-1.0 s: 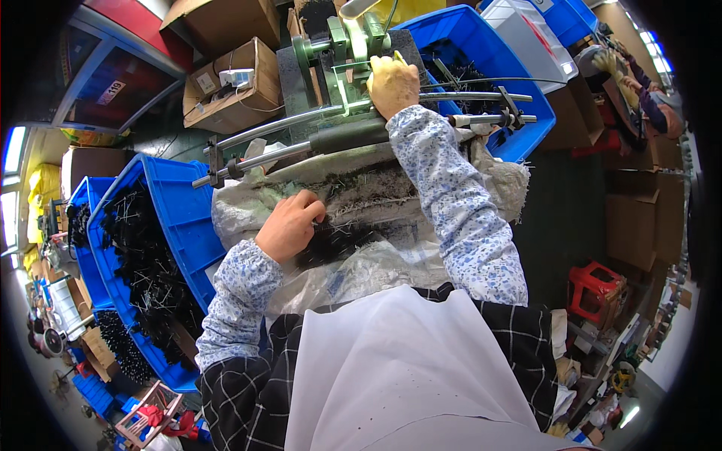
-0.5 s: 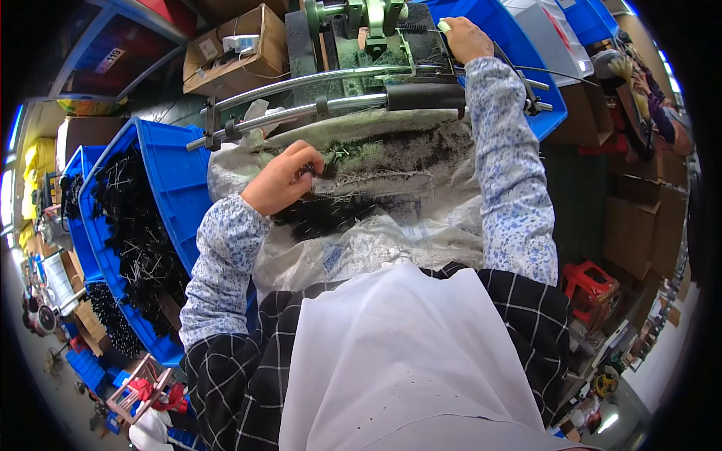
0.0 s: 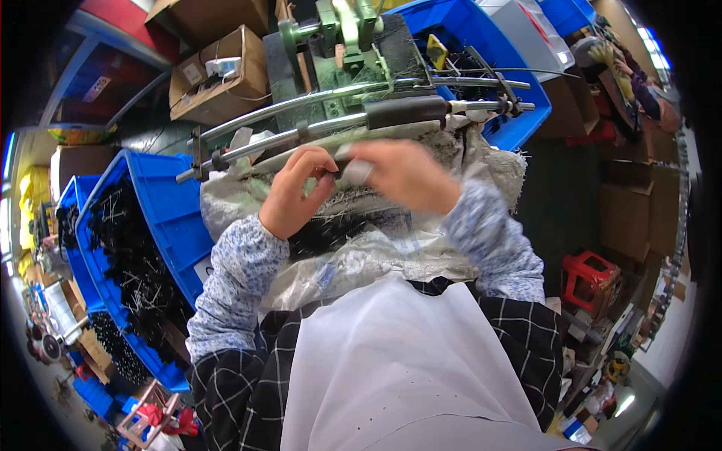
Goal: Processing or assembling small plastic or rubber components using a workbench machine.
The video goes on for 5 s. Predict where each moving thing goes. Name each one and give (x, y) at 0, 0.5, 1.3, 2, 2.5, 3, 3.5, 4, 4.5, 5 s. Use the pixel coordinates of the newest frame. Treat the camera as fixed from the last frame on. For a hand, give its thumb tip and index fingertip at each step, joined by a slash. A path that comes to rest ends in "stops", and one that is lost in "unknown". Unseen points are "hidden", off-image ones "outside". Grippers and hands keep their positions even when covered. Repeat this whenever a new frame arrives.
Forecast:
sliding machine carriage with black sleeve: (406, 110) (404, 110) (405, 111) (341, 122) (407, 111) (400, 109) (401, 112) (402, 113) (342, 122) (415, 105)
black bristle wire brush: (342, 171) (382, 41) (384, 44) (393, 44) (400, 44) hidden hidden hidden hidden hidden
black bristle wire brush: hidden hidden (290, 202) (316, 190) (324, 173) (352, 149) (378, 46) (387, 42) (394, 39) (401, 37)
black bristle wire brush: hidden hidden hidden hidden hidden hidden hidden (309, 207) (309, 188) (308, 179)
left hand: (328, 185)/(334, 169) (284, 235)/(282, 209) (290, 216)/(286, 191) (311, 207)/(313, 182) (309, 191)/(308, 169) (344, 169)/(342, 150) (307, 237)/(306, 216) (300, 216)/(304, 202) (296, 198)/(299, 181) (286, 187)/(285, 170)
right hand: (363, 162)/(359, 143) (400, 49)/(393, 44) (393, 47)/(383, 38) (366, 62)/(369, 46) (423, 39)/(419, 35) (356, 153)/(349, 142) (392, 46)/(388, 37) (397, 51)/(402, 36) (365, 58)/(368, 46) (425, 33)/(428, 37)

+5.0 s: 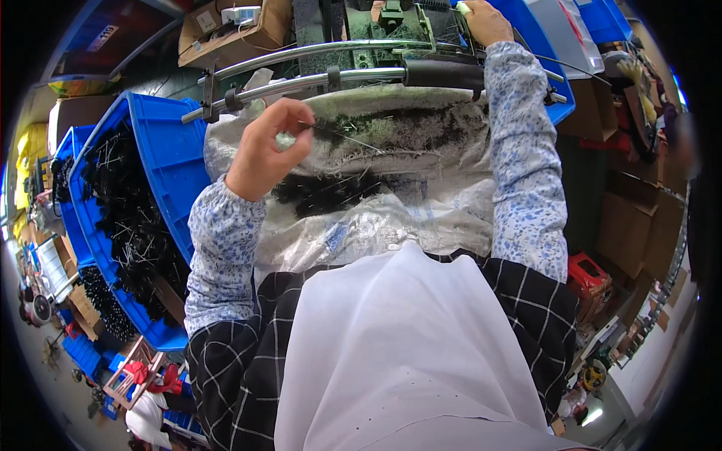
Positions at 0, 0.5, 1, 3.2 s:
black bristle wire brush: (329, 132) (385, 105) (422, 14) hidden
left hand: (304, 138)/(306, 120) (369, 109)/(363, 92) (359, 183)/(360, 174) (383, 194)/(380, 170)
right hand: (463, 7)/(466, 11) (399, 112)/(394, 91) (444, 19)/(437, 7) (451, 19)/(447, 11)

